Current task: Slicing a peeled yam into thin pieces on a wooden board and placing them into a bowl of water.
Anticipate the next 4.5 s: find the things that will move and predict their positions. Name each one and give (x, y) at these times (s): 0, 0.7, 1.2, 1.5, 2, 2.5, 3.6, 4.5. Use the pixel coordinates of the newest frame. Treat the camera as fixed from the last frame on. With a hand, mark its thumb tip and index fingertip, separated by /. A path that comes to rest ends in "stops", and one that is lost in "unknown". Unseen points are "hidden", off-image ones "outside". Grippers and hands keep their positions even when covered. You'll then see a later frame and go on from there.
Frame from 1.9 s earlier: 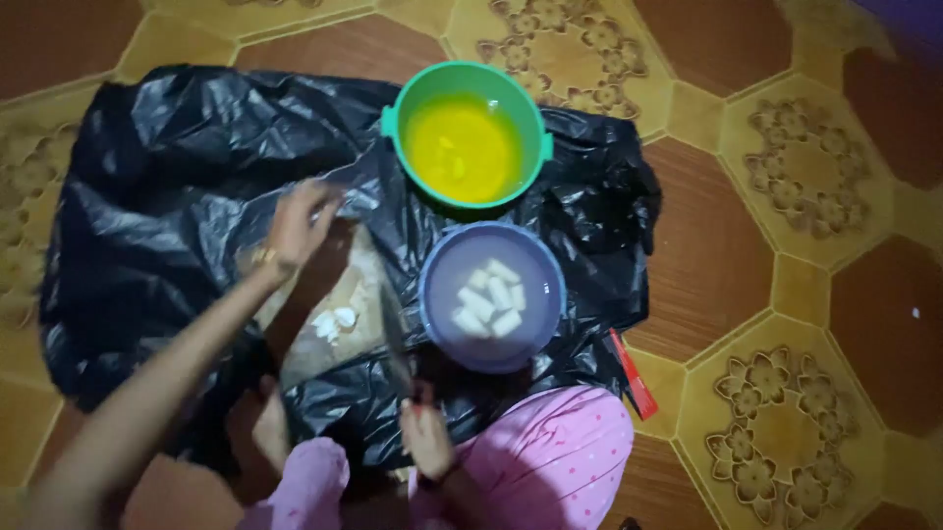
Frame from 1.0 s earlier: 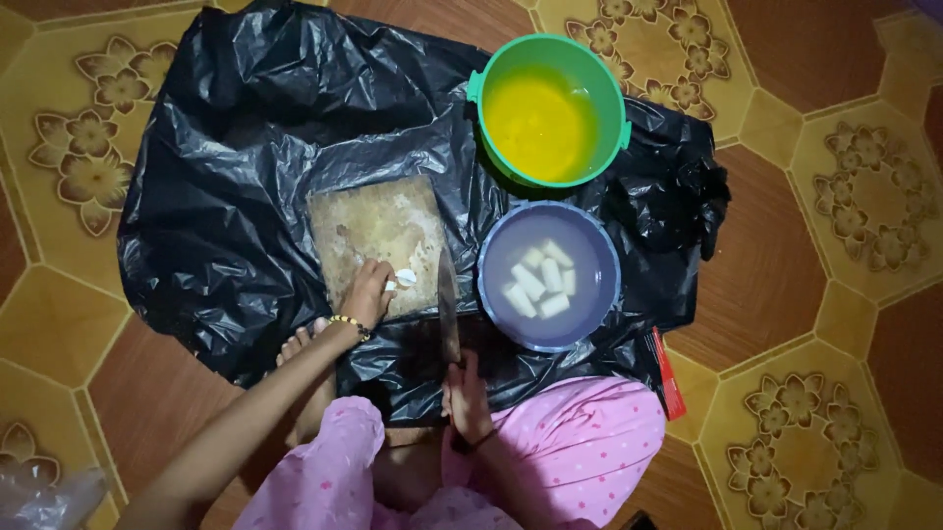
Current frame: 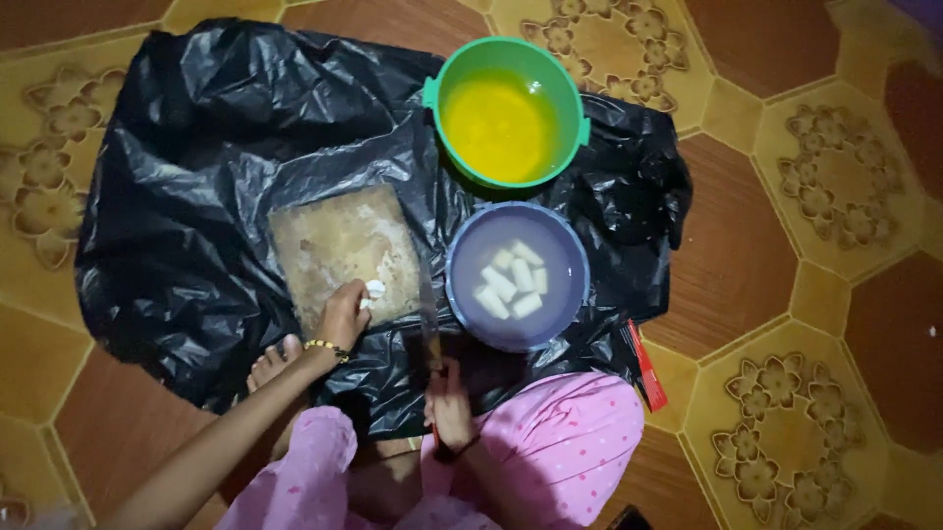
kitchen knife with red and black handle: (430, 333) (428, 335) (426, 340) (449, 332) (426, 329) (428, 328) (400, 322) (386, 322)
bunch of thin white yam slices: (365, 303) (489, 125) hidden hidden hidden hidden hidden hidden
peeled white yam piece: (374, 291) (374, 291) (374, 291) (374, 291) (371, 277) (374, 246) (328, 303) (333, 305)
peeled white yam piece: (377, 286) (377, 286) (377, 286) (377, 286) (377, 269) (349, 258) stops
left hand: (362, 314)/(365, 298) (483, 142)/(485, 119) (490, 109)/(515, 69) (396, 242)/(401, 243) (374, 274)/(373, 266) (374, 246)/(369, 244) (343, 314)/(326, 305) (348, 315)/(333, 302)
right hand: (436, 375)/(438, 362) (437, 383)/(438, 364) (434, 385)/(434, 370) (455, 374)/(453, 361) (433, 370)/(432, 359) (437, 371)/(436, 360) (414, 377)/(411, 365) (395, 361)/(401, 352)

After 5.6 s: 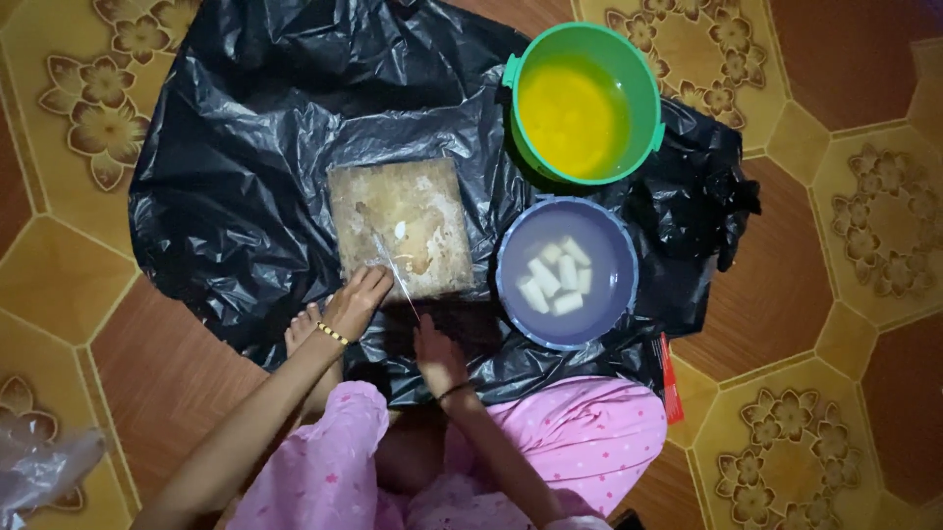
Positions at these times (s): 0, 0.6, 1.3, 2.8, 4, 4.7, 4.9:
kitchen knife with red and black handle: (410, 300) (410, 306) (410, 306) (404, 279) (411, 298) stops
right hand: (416, 334)/(422, 326) (416, 344)/(421, 337) (418, 344)/(423, 342) (409, 315)/(416, 312) (419, 334)/(424, 330) stops

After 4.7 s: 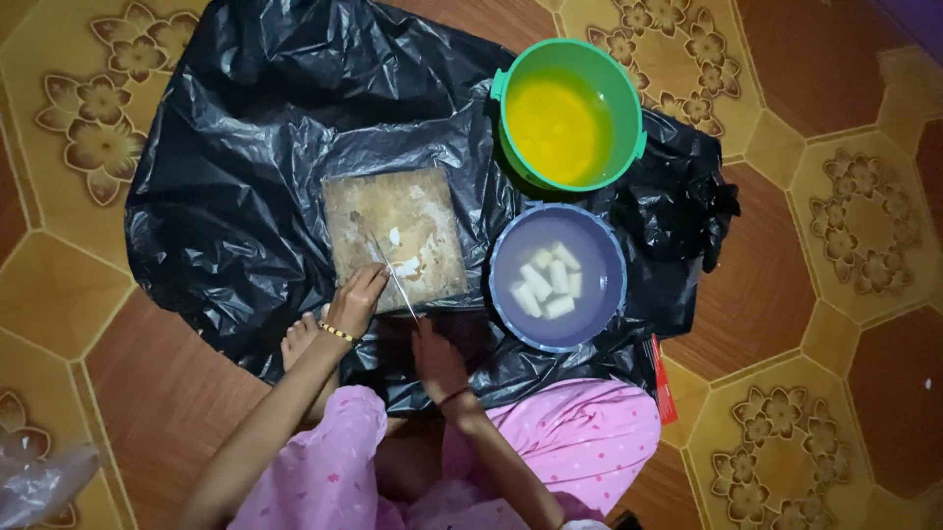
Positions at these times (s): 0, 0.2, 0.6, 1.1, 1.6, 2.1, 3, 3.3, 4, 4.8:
kitchen knife with red and black handle: (407, 302) (407, 300) (402, 289) (406, 301) (408, 300) (398, 290) (400, 291) (399, 283) (405, 301) (407, 302)
right hand: (415, 337)/(420, 336) (414, 338)/(418, 334) (403, 321)/(410, 318) (412, 333)/(417, 336) (416, 336)/(420, 332) (406, 329)/(412, 322) (404, 330)/(414, 318) (404, 320)/(411, 307) (410, 336)/(415, 334) (412, 334)/(419, 330)

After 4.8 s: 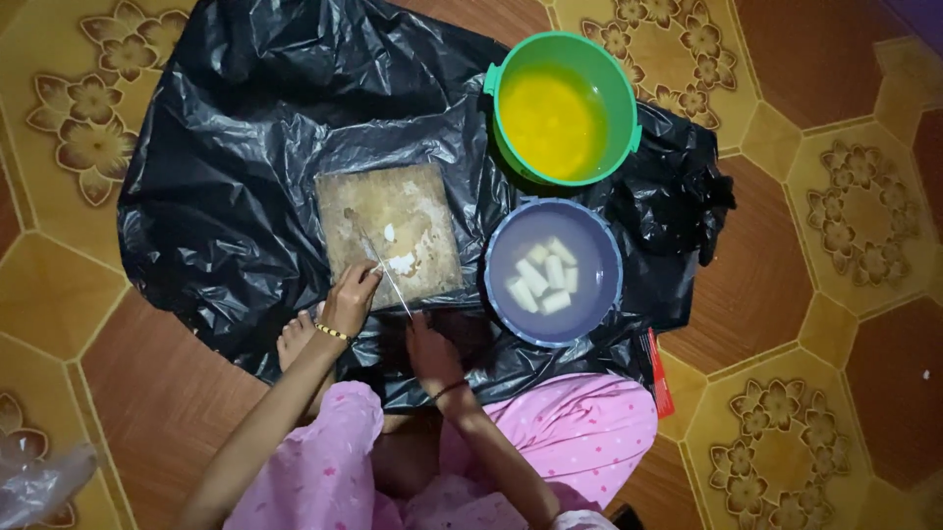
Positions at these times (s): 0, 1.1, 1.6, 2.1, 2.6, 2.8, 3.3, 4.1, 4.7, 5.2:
kitchen knife with red and black handle: (402, 300) (398, 286) (396, 295) (398, 298) (390, 291) (391, 288) (391, 286) (417, 288) (424, 318) (445, 314)
right hand: (408, 333)/(414, 329) (403, 319)/(410, 313) (407, 334)/(413, 329) (409, 337)/(414, 325) (398, 329)/(405, 324) (398, 324)/(406, 319) (400, 325)/(406, 323) (433, 332)/(425, 314) (436, 330)/(428, 330) (458, 328)/(445, 321)

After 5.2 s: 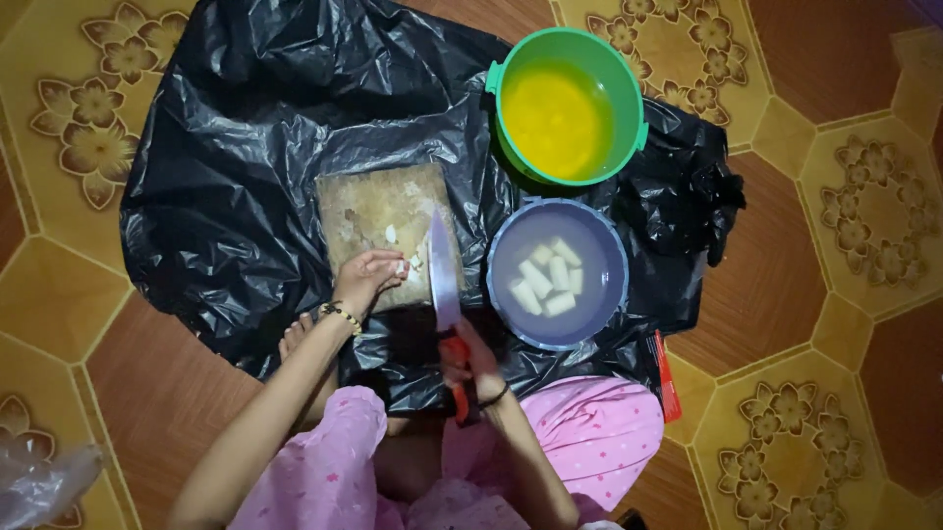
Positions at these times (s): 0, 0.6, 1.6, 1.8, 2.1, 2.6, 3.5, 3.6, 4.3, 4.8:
kitchen knife with red and black handle: (448, 309) (447, 306) (411, 320) (409, 317) (410, 318) (409, 323) (415, 304) (419, 300) (408, 308) (406, 305)
small pile of white yam slivers: (405, 268) (408, 269) (408, 269) (408, 269) (408, 269) (408, 269) (417, 261) stops
left hand: (394, 266)/(395, 254) (387, 253)/(389, 247) (388, 289)/(383, 288) (393, 287)/(390, 287) (392, 287)/(388, 284) (386, 289)/(382, 287) (356, 262)/(360, 246) (375, 269)/(369, 248) (383, 271)/(383, 268) (381, 272)/(380, 274)
right hand: (461, 323)/(448, 316) (448, 332)/(458, 325) (415, 355)/(423, 343) (414, 357)/(423, 345) (417, 362)/(426, 348) (415, 357)/(422, 346) (424, 343)/(430, 336) (425, 339)/(434, 333) (416, 347)/(423, 336) (417, 347)/(421, 342)

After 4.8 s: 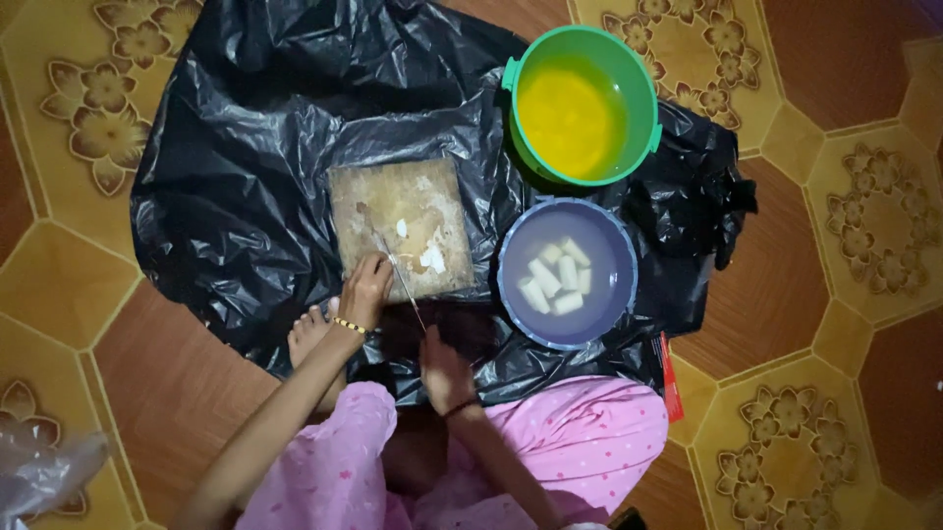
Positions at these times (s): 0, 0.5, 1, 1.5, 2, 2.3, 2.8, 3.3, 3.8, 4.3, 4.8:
right hand: (424, 347)/(428, 342) (417, 333)/(421, 329) (420, 342)/(423, 340) (417, 341)/(422, 333) (420, 326)/(421, 330) (419, 339)/(422, 335) (414, 330)/(419, 324) (419, 339)/(424, 334) (415, 336)/(418, 330) (415, 323)/(422, 319) (417, 331)/(419, 328)

